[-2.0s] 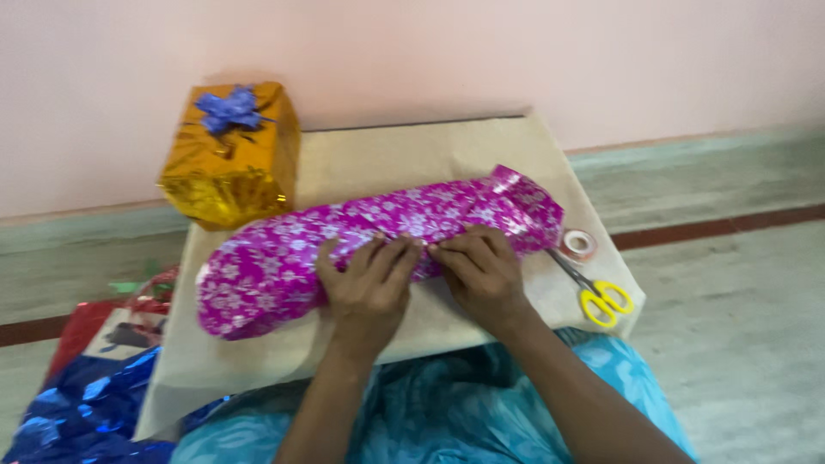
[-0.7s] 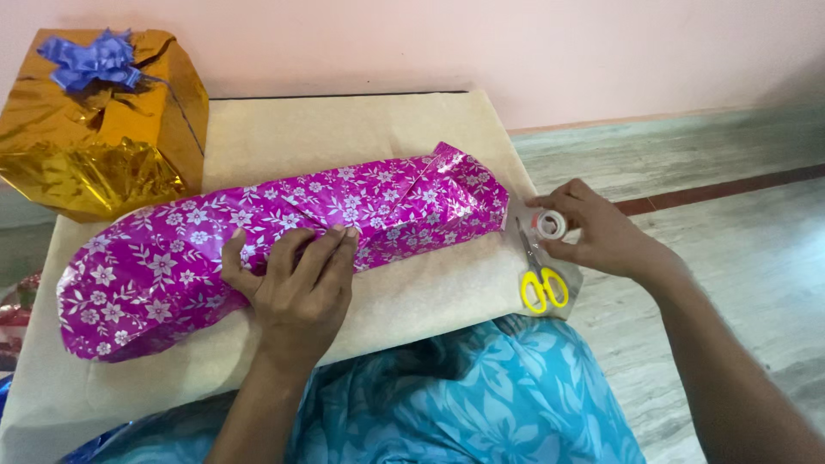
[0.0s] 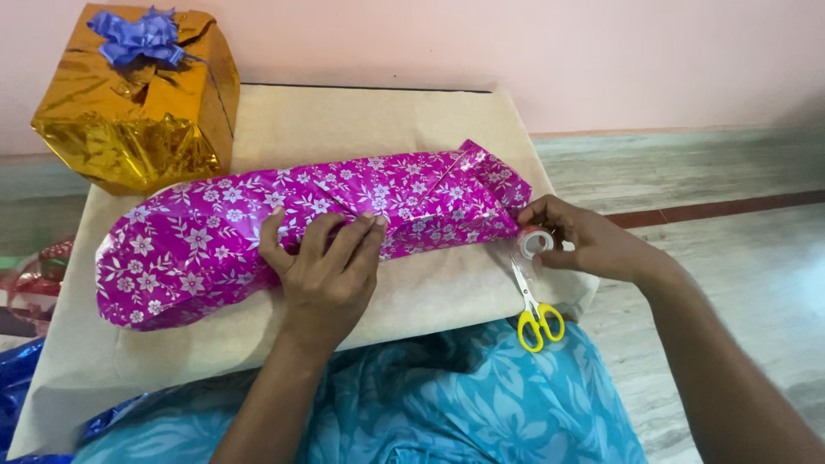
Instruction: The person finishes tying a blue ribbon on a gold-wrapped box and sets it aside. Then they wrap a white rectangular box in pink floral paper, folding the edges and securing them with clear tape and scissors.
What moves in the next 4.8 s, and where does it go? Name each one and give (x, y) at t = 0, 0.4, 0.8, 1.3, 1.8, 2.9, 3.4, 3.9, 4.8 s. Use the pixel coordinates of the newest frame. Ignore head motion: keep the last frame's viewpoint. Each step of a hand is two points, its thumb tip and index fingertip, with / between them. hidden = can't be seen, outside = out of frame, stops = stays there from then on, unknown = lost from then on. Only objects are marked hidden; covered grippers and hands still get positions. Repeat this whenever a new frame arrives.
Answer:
small roll of clear tape: (535, 242) (556, 246) (563, 261) (576, 244) (498, 235) (519, 251) (435, 265) (418, 263) (432, 269)
yellow-handled scissors: (532, 309) (533, 311) (533, 311) (538, 312) (431, 272) (412, 317) stops
box wrapped in pink floral paper: (316, 229) (314, 231) (314, 232) (315, 231) (312, 230) (336, 231) (337, 227) (339, 228) (343, 231)
left hand: (373, 238)/(380, 226) (377, 235)/(379, 226) (376, 236)/(380, 226) (372, 243)/(383, 225) (406, 269)/(383, 230) (396, 262)/(392, 230) (396, 269)/(389, 232) (404, 259)/(394, 239) (397, 254)/(392, 240)
right hand: (535, 259)/(517, 224) (558, 252)/(535, 235) (551, 253)/(541, 253) (553, 261)/(560, 263) (479, 215)/(478, 234) (507, 218)/(499, 228) (437, 264)/(427, 244) (429, 264)/(409, 240) (439, 275)/(428, 235)

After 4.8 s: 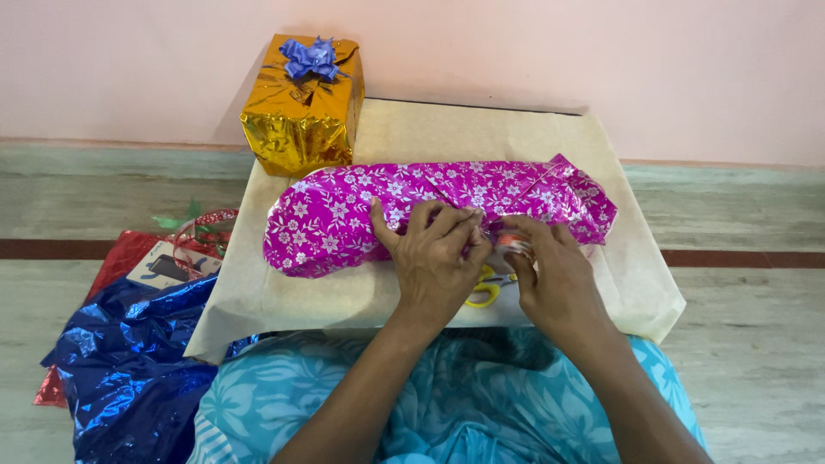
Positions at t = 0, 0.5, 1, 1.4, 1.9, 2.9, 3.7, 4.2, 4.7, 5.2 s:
small roll of clear tape: (513, 245) (526, 249) (514, 262) (519, 260) (519, 236) (519, 181) (520, 212) hidden hidden hidden
left hand: (481, 232)/(478, 220) (479, 230)/(479, 217) (479, 230)/(478, 219) (479, 231)/(477, 219) (478, 230)/(477, 219) (471, 239)/(471, 218) (459, 228)/(451, 192) (460, 228)/(454, 190) (476, 209)/(457, 172) (467, 212)/(470, 176)
right hand: (515, 255)/(510, 220) (515, 264)/(502, 225) (503, 240)/(488, 244) (511, 240)/(494, 240) (503, 235)/(493, 242) (488, 181)/(494, 169) (494, 213)/(493, 201) (493, 220)/(487, 208) (511, 222)/(486, 214) (499, 224)/(485, 211)

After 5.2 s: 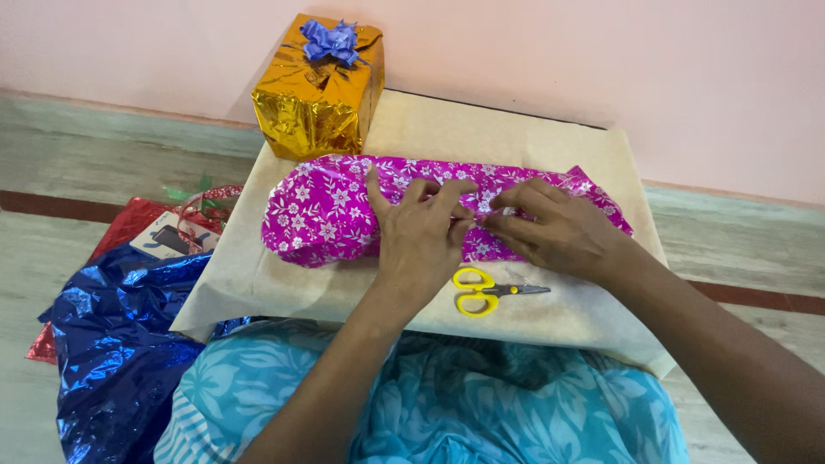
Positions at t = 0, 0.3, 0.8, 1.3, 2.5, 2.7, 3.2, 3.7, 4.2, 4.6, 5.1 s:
small roll of clear tape: hidden (521, 223) (520, 217) (534, 210) (549, 218) (544, 214) (545, 220) (547, 227) (529, 247) (534, 240) (540, 244)
left hand: (468, 222)/(474, 185) (468, 218)/(471, 188) (465, 218)/(467, 202) (466, 217)/(466, 205) (465, 211)/(464, 207) (462, 213)/(464, 208) (443, 236)/(472, 193) (483, 228)/(491, 201) (524, 283)/(507, 258) (543, 268)/(522, 247) (531, 231)/(535, 218)
right hand: (500, 238)/(488, 223) (511, 242)/(500, 226) (513, 228)/(516, 206) (557, 218)/(521, 202) (516, 226)/(534, 211) (514, 221)/(531, 203) (527, 217)/(510, 211) (514, 225)/(536, 193) (540, 250)/(555, 218) (540, 249)/(543, 231) (542, 241)/(541, 223)

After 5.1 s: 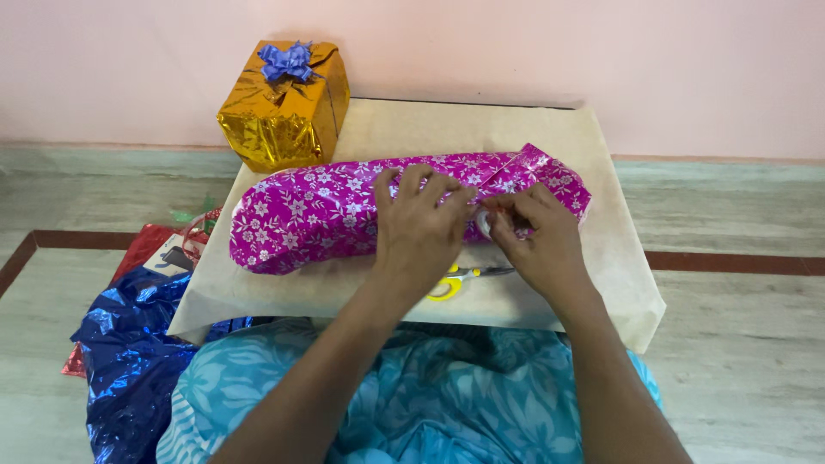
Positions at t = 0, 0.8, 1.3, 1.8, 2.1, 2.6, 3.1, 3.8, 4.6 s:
small roll of clear tape: (490, 222) (497, 240) (488, 235) (465, 226) (486, 240) (501, 244) (494, 244) (485, 239) (484, 241)
yellow-handled scissors: (464, 275) (464, 275) (460, 285) (551, 264) (555, 263) (570, 264) (601, 275) (561, 241) (555, 222)
left hand: (469, 209)/(471, 197) (481, 247)/(465, 223) (485, 231)/(494, 229) (468, 231)/(493, 223) (485, 233)/(495, 225) (498, 218)/(504, 239) (493, 226)/(497, 224) (485, 225)/(491, 227) (490, 227)/(498, 233)
right hand: (491, 219)/(489, 202) (497, 237)/(507, 211) (510, 266)/(507, 252) (591, 247)/(571, 235) (628, 233)/(632, 219) (542, 267)/(576, 281) (600, 295)/(625, 303) (589, 273)/(592, 268) (579, 244)/(592, 245)

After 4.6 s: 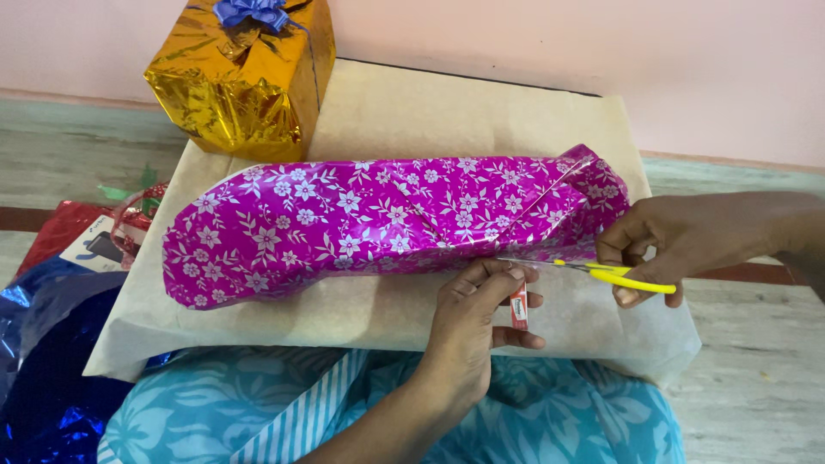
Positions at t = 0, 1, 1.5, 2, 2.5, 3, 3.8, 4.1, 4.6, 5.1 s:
small roll of clear tape: (518, 304) (523, 353) (525, 379) (540, 393) (519, 375) (517, 388) stops
yellow-handled scissors: (593, 269) (621, 295) (696, 384) (696, 384) (696, 384) (696, 384) (696, 384) (696, 384) (607, 310) (636, 369)
box wrapped in pink floral paper: (393, 219) (393, 219) (393, 219) (393, 219) (393, 219) (393, 219) (421, 228) (419, 227) (427, 251) (435, 271)
left hand: (514, 272)/(522, 279) (523, 310)/(521, 309) (535, 364)/(530, 342) (538, 383)/(538, 363) (518, 377)/(514, 349) (511, 403)/(503, 361) (450, 242)/(449, 216) (453, 240)/(450, 214) (483, 271)/(483, 211) (574, 347)/(572, 295)
right hand: (618, 296)/(626, 293) (618, 296)/(627, 279) (548, 343)/(539, 329) (527, 351)/(529, 344) (530, 341)/(531, 334) (539, 313)/(543, 296) (509, 247)/(559, 204) (503, 228)/(570, 185) (594, 295)/(601, 257) (611, 343)/(608, 318)

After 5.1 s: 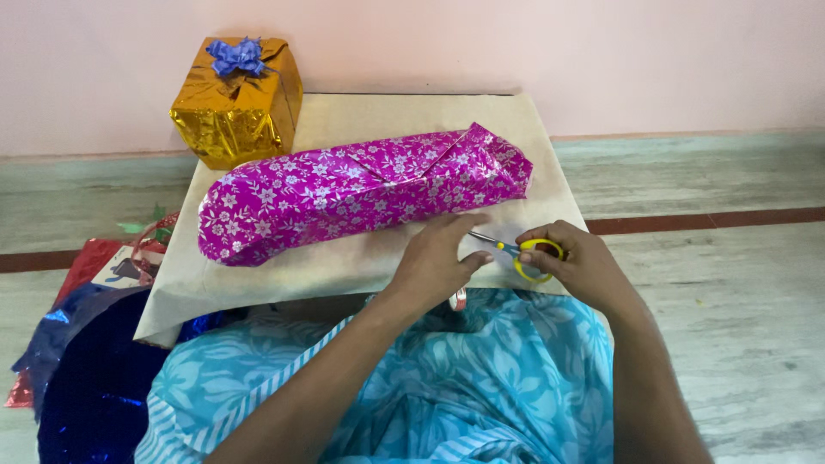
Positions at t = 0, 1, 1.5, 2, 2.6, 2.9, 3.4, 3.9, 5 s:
cut piece of clear tape: hidden (438, 244) (446, 264) (466, 252) (451, 257) (462, 266) (453, 267) (476, 260) hidden
left hand: (490, 256)/(484, 220) (425, 243)/(434, 237) (430, 253)/(437, 249) (441, 260)/(447, 250) (431, 256)/(436, 240) (465, 274)/(455, 267) (457, 270)/(450, 273) (416, 264)/(411, 248) (412, 129)/(419, 132)
right hand: (524, 257)/(524, 243) (529, 231)/(529, 210) (458, 283)/(470, 275) (492, 242)/(491, 227) (474, 258)/(464, 258) (478, 264)/(463, 268) (463, 271)/(466, 267) (508, 259)/(497, 260) (483, 155)/(476, 167)

